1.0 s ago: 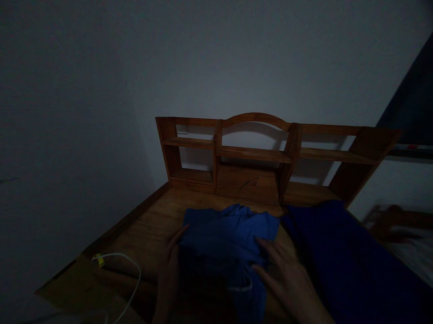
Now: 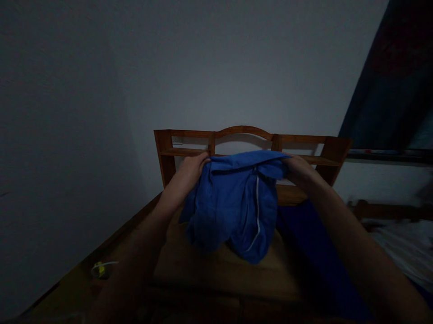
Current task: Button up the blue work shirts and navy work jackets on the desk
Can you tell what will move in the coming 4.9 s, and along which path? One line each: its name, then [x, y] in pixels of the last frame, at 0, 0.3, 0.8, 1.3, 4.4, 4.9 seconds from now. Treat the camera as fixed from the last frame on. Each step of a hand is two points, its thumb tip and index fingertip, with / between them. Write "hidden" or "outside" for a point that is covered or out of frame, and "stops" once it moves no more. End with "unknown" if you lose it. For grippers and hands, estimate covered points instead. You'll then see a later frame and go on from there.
blue work shirt with neon stripes: [231, 202] [236, 166] [253, 170] [242, 206] hidden hidden
left hand: [211, 160]/[210, 164] [201, 99]/[202, 109] [218, 114]/[206, 103] [210, 146]/[206, 134] unknown
right hand: [275, 156]/[268, 157] [285, 106]/[289, 88] [295, 95]/[296, 87] [274, 136]/[276, 148] unknown

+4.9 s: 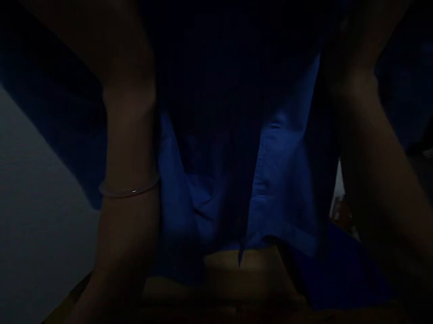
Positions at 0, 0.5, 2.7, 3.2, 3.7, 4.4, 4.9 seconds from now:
blue work shirt with neon stripes: hidden [239, 209] [246, 265] [239, 271] [239, 264] [239, 264] [240, 272]

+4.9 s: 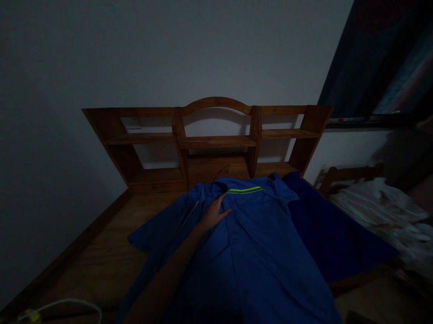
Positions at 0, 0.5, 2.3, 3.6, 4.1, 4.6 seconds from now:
blue work shirt with neon stripes: [230, 252] [228, 248] [221, 248] [224, 246] [224, 243] [222, 242]
left hand: [230, 210]/[227, 195] [168, 252]/[160, 244] [154, 195]/[153, 196] [215, 211]/[212, 204] [200, 183]/[206, 188] [214, 193]/[211, 189]

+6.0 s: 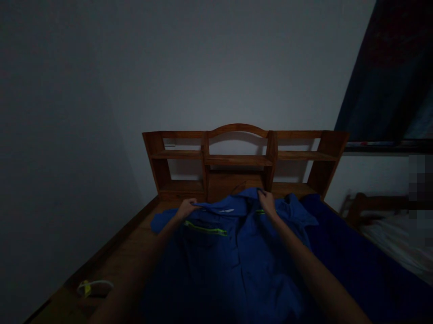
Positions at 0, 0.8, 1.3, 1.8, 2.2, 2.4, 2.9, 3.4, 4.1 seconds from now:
blue work shirt with neon stripes: [237, 259] [237, 256] [235, 248] [236, 250] [236, 248] [236, 247] [235, 248] [240, 246] [236, 240]
left hand: [202, 206]/[199, 208] [208, 192]/[211, 194] [227, 196]/[223, 190] [233, 208]/[232, 203] [228, 198]/[228, 196] [230, 203]/[228, 197] [233, 218]/[231, 216] [234, 206]/[234, 208] [235, 212]/[237, 213]
right hand: [259, 192]/[257, 195] [257, 188]/[255, 193] [249, 199]/[249, 192] [247, 215]/[243, 203] [247, 213]/[241, 205] [245, 214]/[241, 210] [241, 218]/[236, 217] [245, 209]/[241, 207] [240, 211]/[239, 211]

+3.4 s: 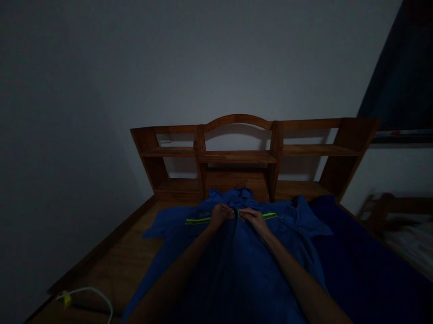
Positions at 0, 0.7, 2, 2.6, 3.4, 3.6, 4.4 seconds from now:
blue work shirt with neon stripes: [235, 257] [231, 251] [231, 263] stops
left hand: [231, 210]/[231, 211] [231, 217]/[233, 218] [232, 219]/[228, 216] stops
right hand: [242, 215]/[238, 211] [236, 216]/[236, 216] stops

